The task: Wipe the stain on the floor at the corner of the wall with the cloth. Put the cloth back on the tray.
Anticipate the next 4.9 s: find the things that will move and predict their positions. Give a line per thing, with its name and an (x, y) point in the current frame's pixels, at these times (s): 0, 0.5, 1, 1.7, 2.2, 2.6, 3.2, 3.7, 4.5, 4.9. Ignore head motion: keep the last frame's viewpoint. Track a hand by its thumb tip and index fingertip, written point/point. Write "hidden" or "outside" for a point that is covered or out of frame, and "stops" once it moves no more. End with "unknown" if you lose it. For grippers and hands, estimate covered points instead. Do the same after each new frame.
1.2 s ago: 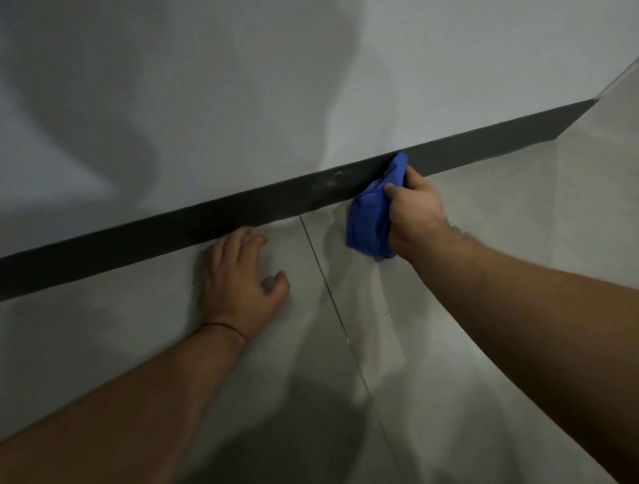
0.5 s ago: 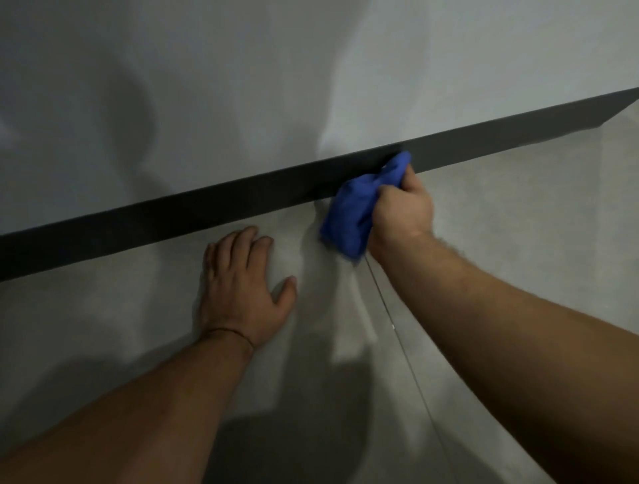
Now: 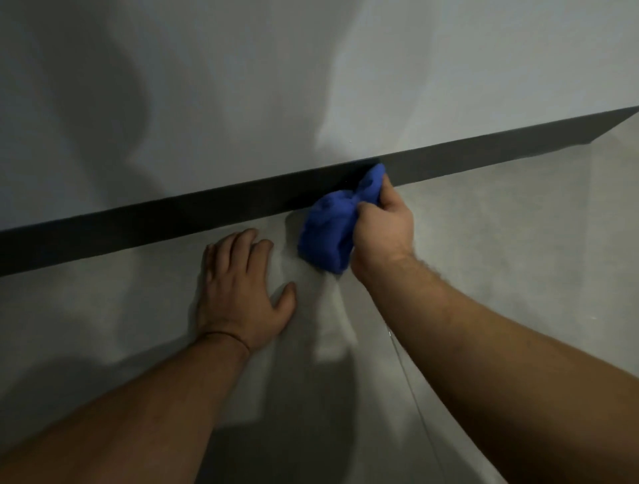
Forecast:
blue cloth: (332, 225) (309, 229) (288, 237) (306, 255) (241, 256) (300, 230) (399, 208) (432, 205) (317, 348) (328, 346)
left hand: (290, 286)/(265, 250) (290, 287)/(262, 249) (294, 289)/(260, 250) (216, 323)/(198, 296) (209, 318)/(179, 283) (212, 321)/(181, 283) (216, 323)/(184, 285) (224, 322)/(189, 284) (241, 343)/(225, 322) (281, 348)/(262, 346)
right hand: (360, 207)/(371, 179) (325, 222)/(335, 194) (302, 226)/(299, 212) (324, 225)/(312, 187) (205, 309)/(179, 282) (274, 249)/(255, 222) (387, 217)/(372, 193) (420, 209)/(406, 187) (322, 372)/(304, 335) (365, 330)/(366, 317)

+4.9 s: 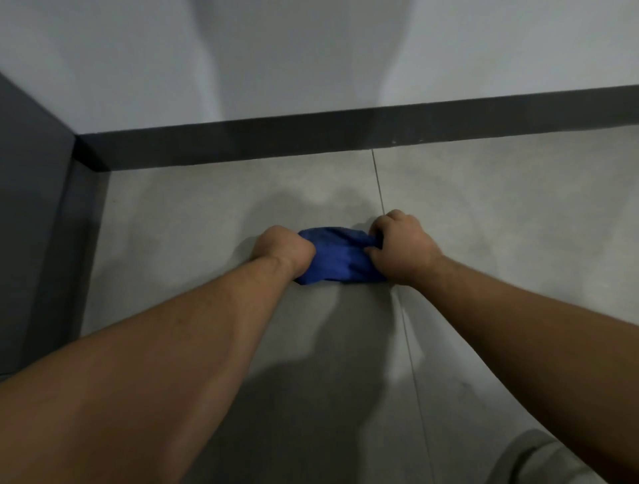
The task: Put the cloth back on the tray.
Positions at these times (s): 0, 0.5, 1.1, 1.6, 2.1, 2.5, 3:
blue cloth: (339, 254) (353, 227) hidden hidden hidden hidden hidden
left hand: (303, 247)/(290, 247) (303, 219)/(298, 205) unknown
right hand: (370, 246)/(374, 238) (387, 211)/(402, 185) unknown

